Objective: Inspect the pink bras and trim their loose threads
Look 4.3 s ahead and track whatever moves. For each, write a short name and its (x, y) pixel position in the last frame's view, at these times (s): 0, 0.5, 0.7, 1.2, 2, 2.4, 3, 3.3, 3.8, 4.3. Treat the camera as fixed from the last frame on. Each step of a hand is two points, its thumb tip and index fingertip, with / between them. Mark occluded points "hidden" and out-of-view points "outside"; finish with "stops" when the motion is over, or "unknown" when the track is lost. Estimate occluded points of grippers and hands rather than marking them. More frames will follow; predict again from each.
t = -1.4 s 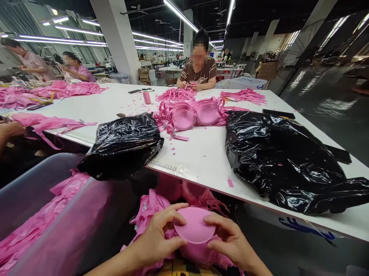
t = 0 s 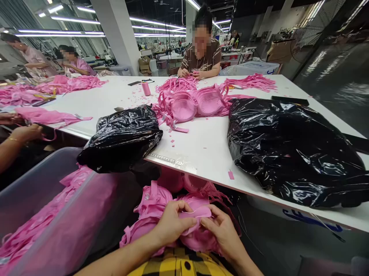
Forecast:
pink oval bra pad: (195, 214) (198, 215) (196, 207) (201, 215) (201, 206) (200, 215) (205, 213) (213, 206) (205, 208) (205, 209)
pink bra: (172, 226) (172, 226) (172, 226) (172, 226) (172, 226) (172, 226) (172, 226) (172, 226) (172, 226) (182, 229)
left hand: (198, 220)/(192, 217) (196, 219)/(198, 225) (197, 207)/(190, 211) (200, 225)/(199, 194) (199, 210)/(195, 205) (195, 216)/(199, 215) (199, 210)/(203, 214) (212, 202)/(208, 199) (209, 209)/(210, 207) (203, 207)/(206, 202)
right hand: (200, 218)/(199, 210) (198, 211)/(200, 211) (200, 204)/(197, 199) (203, 207)/(197, 201) (201, 209)/(204, 205) (198, 219)/(197, 214) (202, 215)/(199, 210) (211, 205)/(209, 204) (208, 209)/(202, 210) (215, 214)/(208, 213)

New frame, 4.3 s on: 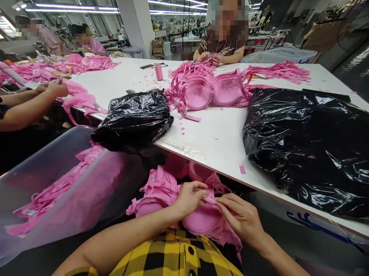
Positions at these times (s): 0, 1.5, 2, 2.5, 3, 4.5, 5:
pink bra: (183, 213) (181, 207) (179, 210) (176, 211) stops
left hand: (207, 196)/(210, 192) (204, 201)/(201, 196) (208, 218)/(202, 204) (211, 211)/(202, 205) (210, 204)/(203, 202) (210, 202)/(205, 202) (207, 206)/(204, 202)
right hand: (220, 204)/(212, 202) (212, 211)/(210, 214) (211, 216)/(204, 211) (211, 214)/(203, 213) (209, 212)/(203, 210) (212, 213)/(210, 213) (212, 211)/(213, 213)

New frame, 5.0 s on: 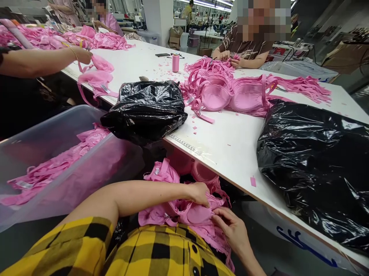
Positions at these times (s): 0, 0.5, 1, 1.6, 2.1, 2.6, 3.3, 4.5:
left hand: (208, 209)/(205, 205) (210, 204)/(206, 202) (211, 206)/(209, 204) (219, 216)/(214, 209) (197, 221)/(197, 208) (205, 209)/(205, 209) (206, 220)/(206, 222) (197, 201)/(195, 192)
right hand: (214, 215)/(213, 217) (211, 218)/(209, 214) (209, 216)/(208, 218) (209, 219)/(207, 217) (219, 223)/(220, 222) (217, 224)/(212, 225) (213, 217)/(211, 216) (216, 219)/(212, 222)

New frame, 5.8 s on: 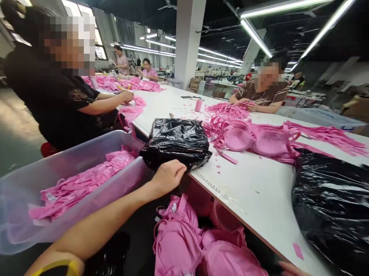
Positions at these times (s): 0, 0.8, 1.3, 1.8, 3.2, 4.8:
left hand: (185, 171)/(187, 176) (203, 220)/(205, 219) outside/(279, 270) outside outside outside

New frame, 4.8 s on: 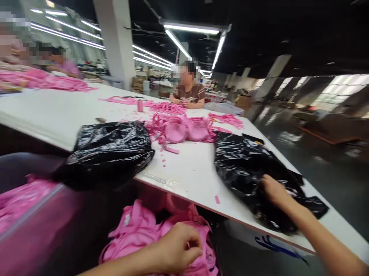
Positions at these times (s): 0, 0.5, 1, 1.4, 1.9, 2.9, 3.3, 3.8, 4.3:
pink oval bra pad: hidden hidden hidden (173, 239) (174, 239) (174, 231) (165, 237) (163, 236) (158, 235)
left hand: (197, 252)/(199, 259) (184, 268)/(185, 274) (200, 262)/(202, 240) (174, 245)/(178, 237) (168, 257)/(174, 222) (171, 245)/(173, 219) (167, 238)/(170, 235) (167, 228)/(168, 224) (163, 227)/(164, 225)

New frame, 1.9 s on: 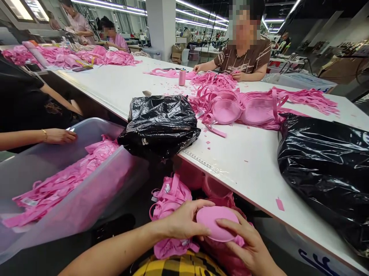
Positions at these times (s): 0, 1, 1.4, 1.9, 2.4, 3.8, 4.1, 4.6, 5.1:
pink oval bra pad: (217, 223) (217, 215) (206, 216) (205, 216) (200, 213) (194, 215) (193, 226) (191, 238) (189, 232)
left hand: (211, 237)/(216, 206) (214, 227)/(215, 203) (209, 218)/(211, 215) (211, 211)/(210, 207) (206, 208)/(205, 205) (198, 202)/(193, 210) (202, 224)/(201, 231) (201, 232)/(192, 237) (193, 222)/(186, 230)
right hand: (225, 236)/(218, 222) (216, 218)/(220, 211) (210, 218)/(207, 218) (215, 216)/(210, 208) (211, 218)/(205, 210) (207, 218)/(200, 210) (207, 229)/(200, 213) (203, 225)/(204, 229) (196, 225)/(197, 228)

